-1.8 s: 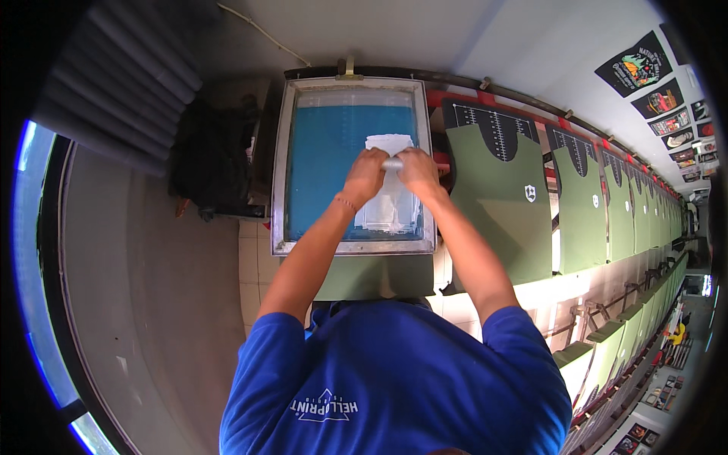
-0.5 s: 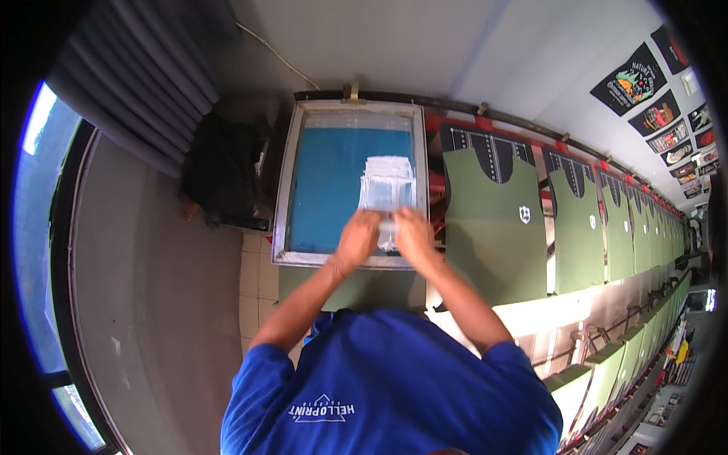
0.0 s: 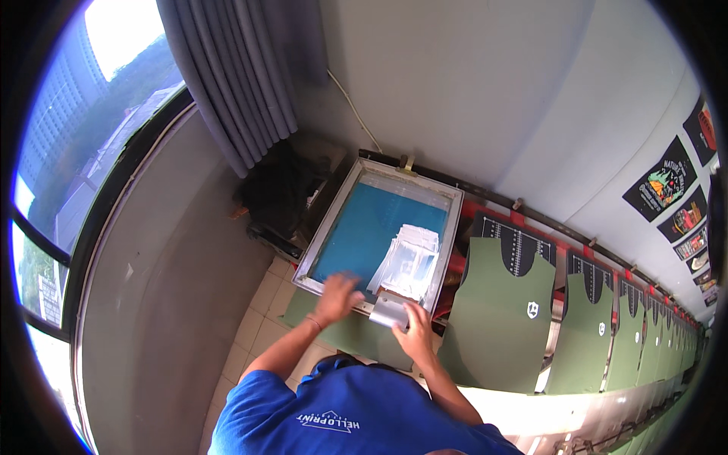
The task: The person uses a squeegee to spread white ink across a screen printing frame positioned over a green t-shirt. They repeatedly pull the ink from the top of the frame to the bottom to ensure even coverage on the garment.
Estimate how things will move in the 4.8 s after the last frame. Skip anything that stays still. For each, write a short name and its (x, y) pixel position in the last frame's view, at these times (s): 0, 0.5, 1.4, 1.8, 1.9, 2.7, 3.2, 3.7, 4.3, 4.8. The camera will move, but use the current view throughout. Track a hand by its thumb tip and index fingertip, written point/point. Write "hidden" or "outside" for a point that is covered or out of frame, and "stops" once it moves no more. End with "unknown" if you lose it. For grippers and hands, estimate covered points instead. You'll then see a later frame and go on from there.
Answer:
metal screen printing frame with blue mesh: (382, 239) (400, 241) (512, 293) (520, 287) (519, 286) (513, 286) (515, 286) (511, 286) (516, 288) (508, 284)
metal-handled squeegee with orange blade: (391, 309) (529, 350) (529, 350) (529, 350) (529, 350) (529, 350) (529, 350) (529, 350) (526, 347) (539, 294)
left hand: (359, 293)/(354, 276) (322, 240)/(319, 248) (426, 307)/(420, 316) (449, 298)/(439, 309) (448, 298)/(438, 309) (424, 300)/(429, 304) (431, 300)/(428, 304) (467, 348)/(465, 351) (503, 364)/(504, 370) (506, 356)/(508, 365)
right hand: (400, 322)/(411, 304) (437, 306)/(441, 300) (539, 351)/(539, 346) (547, 335)/(547, 330) (546, 335)/(545, 331) (540, 333)/(538, 330) (543, 332)/(538, 329) (550, 343)/(543, 338) (522, 364)/(529, 344) (544, 305)/(544, 300)

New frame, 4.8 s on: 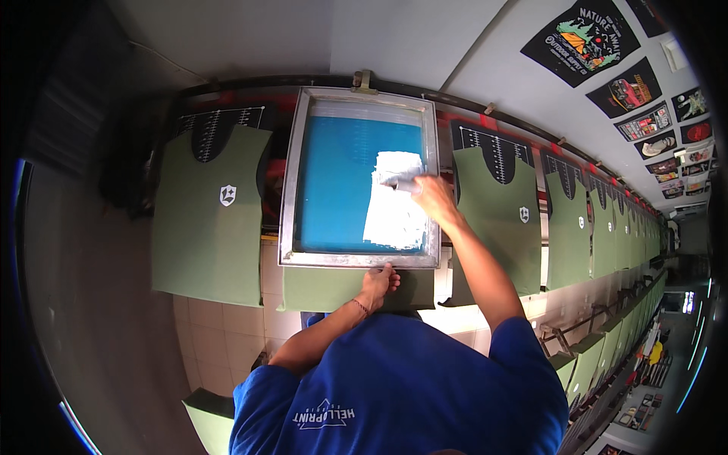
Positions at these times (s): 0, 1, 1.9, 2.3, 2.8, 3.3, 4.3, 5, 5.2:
metal screen printing frame with blue mesh: (361, 176) (366, 178) (366, 178) (366, 178) (366, 178) (366, 178) (361, 175) (483, 200) (503, 199)
metal-handled squeegee with orange blade: (403, 182) (396, 193) (398, 178) (390, 253) (393, 177) (386, 243) (504, 255) stops
left hand: (388, 263)/(395, 273) (389, 203)/(394, 192) (397, 187)/(402, 177) (386, 263)/(392, 248) (394, 189)/(400, 176) (382, 264)/(392, 246) (274, 209)/(277, 220) (407, 240)/(405, 240) (435, 232)/(432, 235)
right hand: (416, 193)/(417, 188) (411, 201)/(406, 194) (415, 188)/(410, 181) (409, 256)/(403, 247) (412, 186)/(407, 180) (404, 262)/(401, 242) (432, 230)/(427, 230) (531, 257)/(524, 254) (544, 248)/(536, 248)

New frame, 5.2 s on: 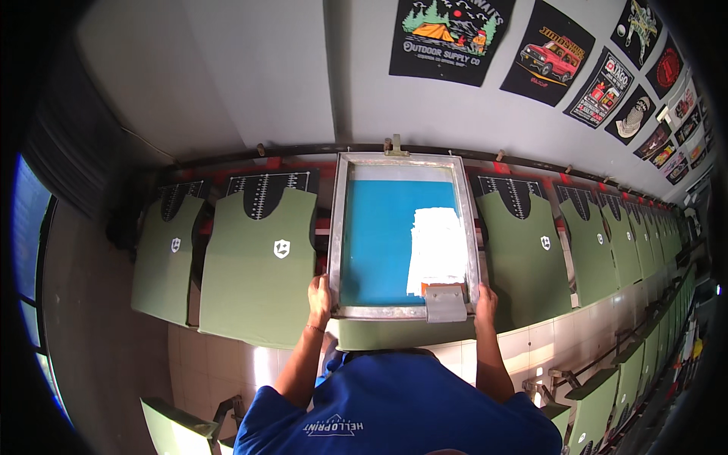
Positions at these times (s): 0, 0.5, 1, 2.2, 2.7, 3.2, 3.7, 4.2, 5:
metal-handled squeegee with orange blade: (445, 301) (445, 301) (445, 301) (445, 301) (445, 301) (442, 290) (438, 226) (433, 203) (438, 287)
left hand: (323, 274)/(328, 278) (330, 265)/(334, 275) (323, 271)/(329, 271) (336, 317)/(338, 318) (430, 325)/(425, 326) (429, 309)/(434, 313) (428, 303)/(433, 313) (428, 304)/(433, 313) (433, 312)/(423, 306)
right hand: (481, 283)/(476, 284) (481, 270)/(476, 269) (477, 271)/(473, 274) (483, 275)/(474, 281) (473, 277)/(470, 277) (452, 306)/(449, 285) (452, 230)/(451, 225) (446, 206)/(441, 200) (450, 296)/(447, 284)

